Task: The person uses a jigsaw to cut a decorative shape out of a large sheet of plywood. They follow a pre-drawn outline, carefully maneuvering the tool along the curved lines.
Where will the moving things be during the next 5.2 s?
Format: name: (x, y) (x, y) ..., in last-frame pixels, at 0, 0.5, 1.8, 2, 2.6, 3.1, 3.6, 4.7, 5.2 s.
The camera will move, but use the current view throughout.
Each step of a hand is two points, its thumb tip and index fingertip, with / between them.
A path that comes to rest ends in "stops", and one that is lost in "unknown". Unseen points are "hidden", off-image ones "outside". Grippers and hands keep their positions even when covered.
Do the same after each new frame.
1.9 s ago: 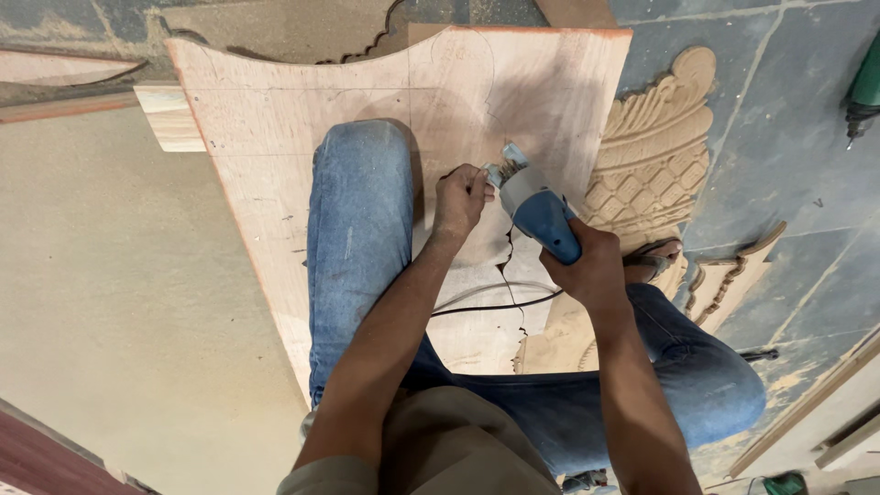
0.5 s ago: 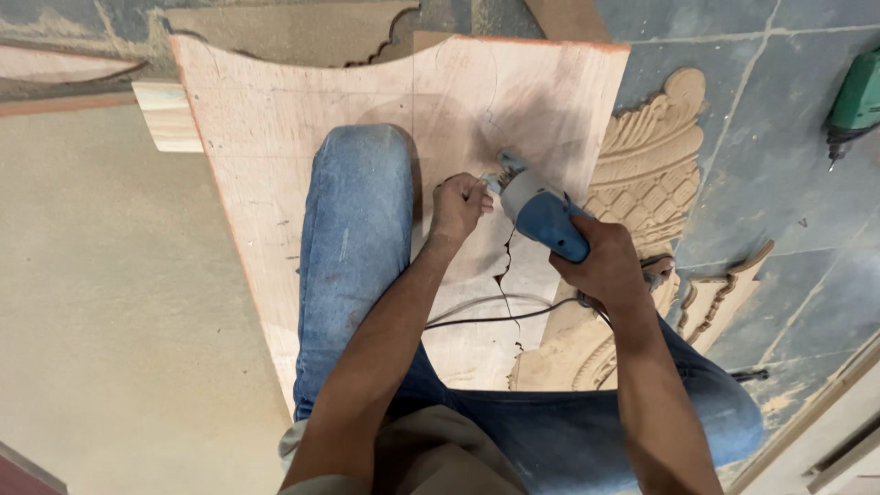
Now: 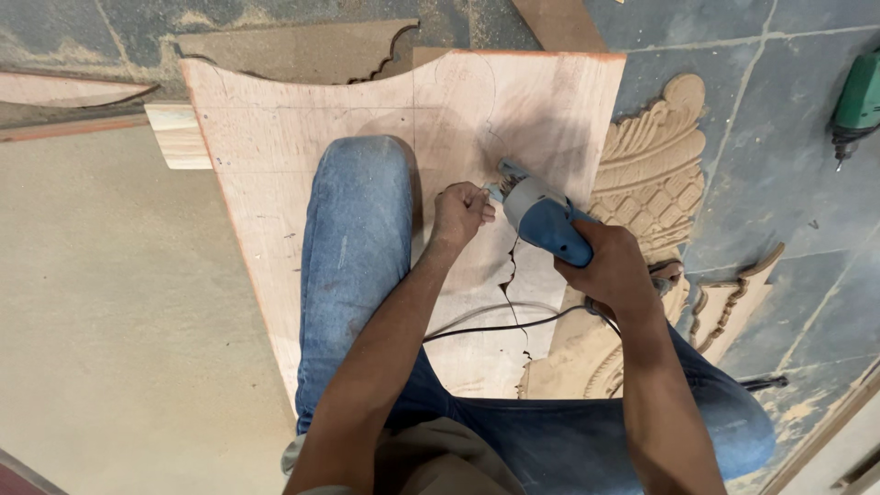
blue and grey corded jigsaw: (536, 214) (534, 216) (524, 229) (522, 226) (521, 223) (521, 222) (518, 219) (515, 212) (512, 208)
left hand: (489, 187)/(492, 196) (488, 186)/(490, 198) (475, 182)/(452, 140) (476, 186)/(450, 142) (473, 185)/(449, 143) (473, 185)/(449, 144) (473, 186)/(450, 144) (468, 184)/(447, 145) (462, 185)/(443, 147)
right hand: (560, 256)/(568, 241) (555, 258)/(564, 238) (517, 270)/(526, 265) (518, 270)/(523, 264) (517, 270)/(521, 265) (515, 268)/(520, 265) (512, 260)/(521, 265) (496, 247)/(503, 247) (491, 240)/(498, 235)

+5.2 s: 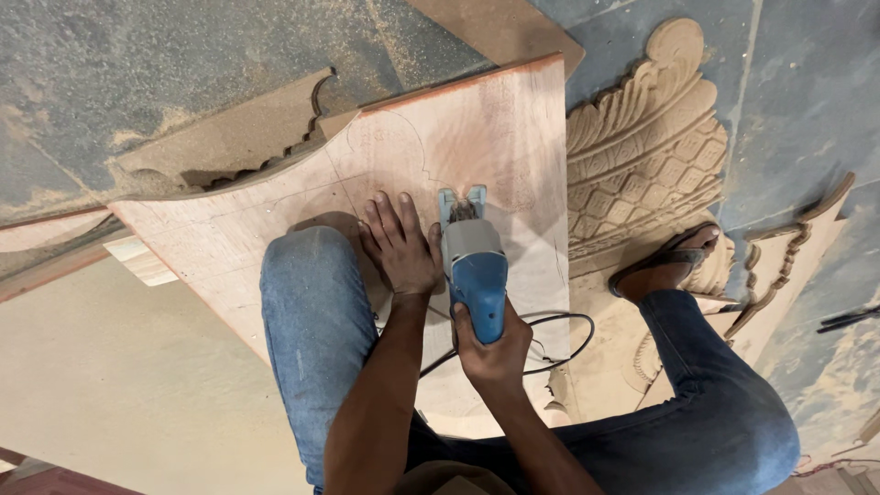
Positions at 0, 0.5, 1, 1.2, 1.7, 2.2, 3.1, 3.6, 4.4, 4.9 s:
blue and grey corded jigsaw: (476, 264) (478, 260) (483, 254) (483, 254) (484, 253) (486, 251) (487, 250) (490, 248) (492, 242) (493, 240)
right hand: (459, 307)/(467, 296) (464, 305)/(473, 296) (470, 303)/(475, 298) (471, 301)/(479, 296) (473, 303)/(483, 297) (479, 300)/(489, 296) (478, 300)/(489, 294) (487, 300)/(500, 296) (498, 292)/(511, 282) (501, 291)/(515, 283)

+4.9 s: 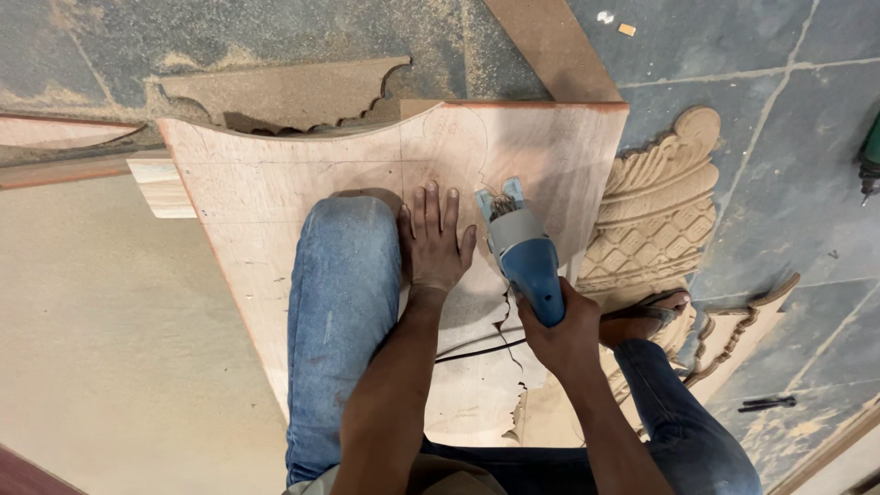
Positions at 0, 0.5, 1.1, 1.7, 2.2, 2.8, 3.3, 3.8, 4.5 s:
right hand: (523, 299)/(535, 294) (525, 296)/(539, 296) (518, 300)/(529, 299) (524, 298)/(536, 295) (533, 293)/(546, 288) (539, 289)/(553, 286) (542, 286)/(553, 280) (541, 288)/(548, 288) (541, 284)/(553, 280)

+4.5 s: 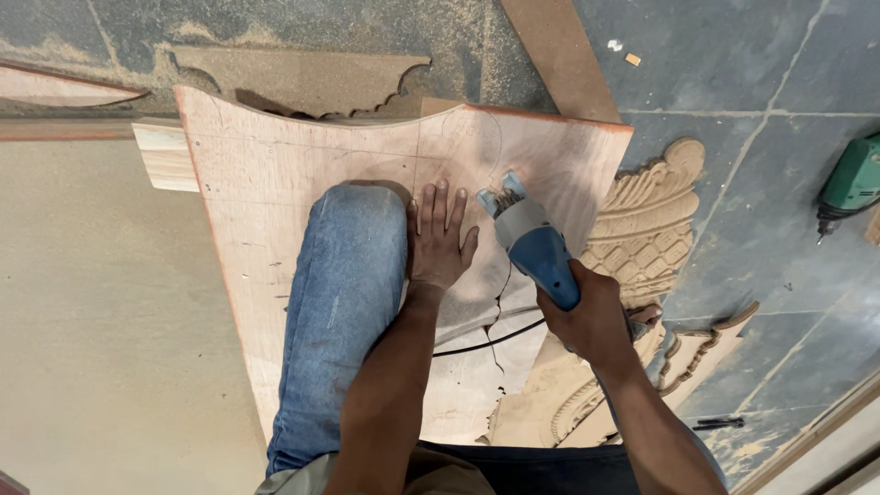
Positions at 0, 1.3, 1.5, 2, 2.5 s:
right hand: (540, 287)/(552, 284) (534, 294)/(548, 294) (534, 296)/(551, 294) (528, 297)/(545, 293) (515, 294)/(554, 267)

